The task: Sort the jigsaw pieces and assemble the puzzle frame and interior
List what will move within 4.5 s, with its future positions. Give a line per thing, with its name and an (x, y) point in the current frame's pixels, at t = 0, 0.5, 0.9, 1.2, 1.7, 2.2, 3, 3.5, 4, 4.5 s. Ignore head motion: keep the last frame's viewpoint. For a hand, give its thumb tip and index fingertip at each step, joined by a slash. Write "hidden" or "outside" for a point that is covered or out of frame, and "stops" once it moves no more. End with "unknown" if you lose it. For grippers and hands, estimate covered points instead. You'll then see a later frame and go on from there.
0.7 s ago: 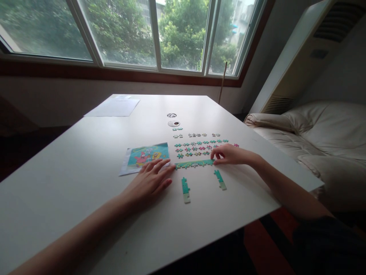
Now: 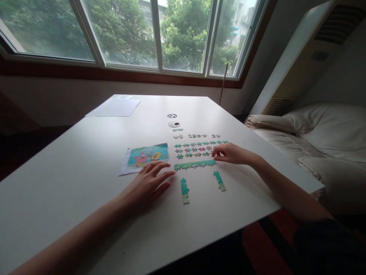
teal edge puzzle piece: (184, 182) (189, 184) (192, 185) (193, 183) (216, 152) (219, 154) (215, 168) stops
short teal-green puzzle corner section: (185, 196) (191, 199) (191, 201) (192, 200) (187, 193) stops
left hand: (168, 182)/(175, 175) (179, 208)/(192, 198) (179, 210)/(193, 198) (180, 211)/(192, 198) (171, 190)/(179, 180) (176, 180)/(182, 169) (173, 182)/(179, 171) stops
right hand: (215, 159)/(213, 159) (192, 188)/(184, 186) (195, 190)/(191, 186) (196, 185)/(188, 184) (219, 155)/(216, 155) (220, 157)/(220, 156) (216, 167)/(216, 167) (216, 162)/(215, 161) (213, 165)/(212, 162) (213, 165)/(212, 163)

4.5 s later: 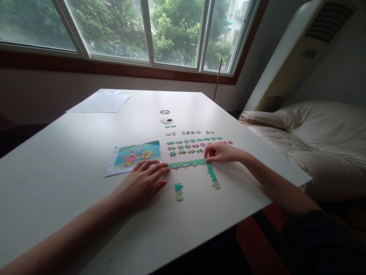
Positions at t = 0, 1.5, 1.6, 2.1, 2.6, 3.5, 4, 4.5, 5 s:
left hand: (165, 181)/(171, 170) (163, 181)/(169, 169) (163, 181)/(169, 169) (163, 181)/(169, 169) (163, 181)/(169, 170) (163, 180)/(169, 171) (164, 181)/(171, 173) (163, 205)/(174, 196) (168, 219)/(182, 199)
right hand: (207, 162)/(206, 160) (210, 170)/(212, 162) (210, 170)/(212, 162) (209, 170)/(213, 161) (209, 165)/(214, 160) (213, 181)/(205, 162) (213, 179)/(205, 162) (190, 135)/(190, 135) (171, 131)/(171, 125)

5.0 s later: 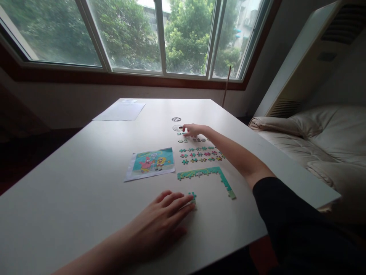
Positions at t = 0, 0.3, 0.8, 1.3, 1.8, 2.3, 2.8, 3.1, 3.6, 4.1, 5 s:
short teal-green puzzle corner section: (193, 200) (190, 201) (190, 202) (190, 203) (191, 203) (191, 202) (190, 202) (190, 202) (191, 203) (187, 203) (183, 201)
teal edge puzzle piece: (185, 134) (186, 134) (183, 153) (188, 192) (189, 192) (187, 189) (187, 189) (187, 189) (188, 190) (185, 189) (181, 189)
teal edge puzzle piece: (179, 134) (179, 134) (179, 134) (179, 134) (179, 134) (179, 134) (179, 134) (179, 135) (182, 141) (188, 171) (180, 181)
left hand: (184, 229)/(197, 209) (183, 229)/(195, 209) (183, 229)/(194, 211) (184, 228)/(193, 212) (184, 228)/(194, 212) (184, 228)/(193, 213) (182, 229)/(193, 207) (182, 230)/(193, 207) (183, 232)/(195, 208) (181, 224)/(189, 207) (181, 220)/(185, 205)
right hand: (183, 138)/(183, 132) (183, 138)/(186, 136) (183, 156)/(183, 154) (187, 191)/(187, 188) (187, 190)/(186, 188) (188, 167)/(188, 167) (185, 135)/(184, 134) (179, 138)/(179, 135) (183, 144)/(181, 142) (190, 174)/(187, 172) (181, 180)/(178, 179)

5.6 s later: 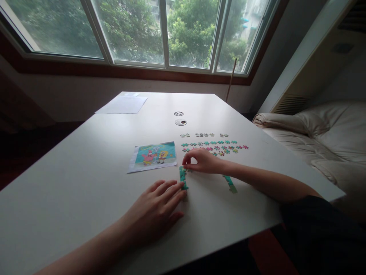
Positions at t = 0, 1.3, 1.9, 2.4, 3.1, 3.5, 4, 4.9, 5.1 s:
medium teal-green puzzle border strip: (231, 185) (231, 185) (231, 185) (231, 185) (229, 180) stops
left hand: (181, 209)/(187, 195) (179, 206)/(185, 190) (180, 207)/(186, 191) (170, 190)/(175, 178) (181, 199)/(181, 169) (182, 199)/(181, 168) (182, 195)/(180, 165) (175, 217)/(187, 197) (175, 219)/(188, 197)
right hand: (185, 166)/(183, 166) (184, 169)/(182, 168) (184, 169)/(182, 169) (208, 159)/(205, 158) (232, 190)/(218, 162) unknown

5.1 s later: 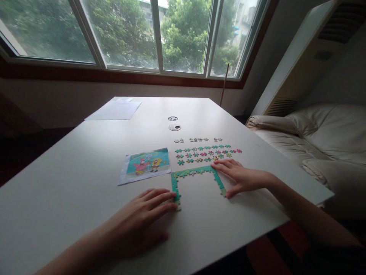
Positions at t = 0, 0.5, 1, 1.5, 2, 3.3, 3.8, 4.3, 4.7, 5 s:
pale green edge puzzle piece: (220, 140) (220, 140) (220, 140) (221, 139) (218, 140) (183, 205) stops
left hand: (166, 234)/(180, 209) (166, 232)/(180, 208) (165, 230)/(179, 211) (165, 230)/(179, 211) (165, 230)/(179, 212) (167, 236)/(181, 211) (170, 237)/(183, 208) (169, 237)/(184, 209) (167, 216)/(175, 191) (158, 202)/(156, 182)
right hand: (227, 197)/(212, 166) (227, 197)/(211, 166) (224, 143)/(223, 141) (219, 142)/(221, 140) (216, 142)/(217, 140) (194, 199)/(192, 200) (192, 207)/(188, 207) (203, 215)/(193, 209) stops

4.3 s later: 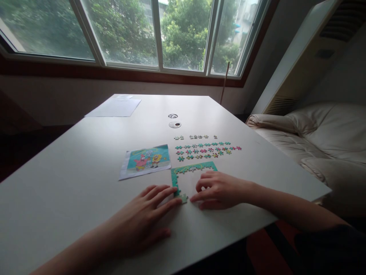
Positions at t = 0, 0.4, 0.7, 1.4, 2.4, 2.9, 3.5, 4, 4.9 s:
multicolored edge puzzle piece: (215, 137) (215, 137) (215, 137) (215, 137) (215, 137) (216, 136) (214, 138) (190, 194) (189, 196)
left hand: (169, 229)/(183, 203) (167, 210)/(174, 186) (158, 197)/(156, 178) (158, 197)/(156, 177) (168, 214)/(182, 196) (170, 215)/(180, 197) (167, 214)/(183, 201) stops
right hand: (202, 209)/(192, 203) (202, 210)/(191, 202) (202, 210)/(190, 202) (202, 210)/(190, 202) (217, 138)/(218, 137) (215, 140)/(216, 136) (212, 140)/(214, 137) (190, 200)/(189, 194) (190, 202)/(191, 195)

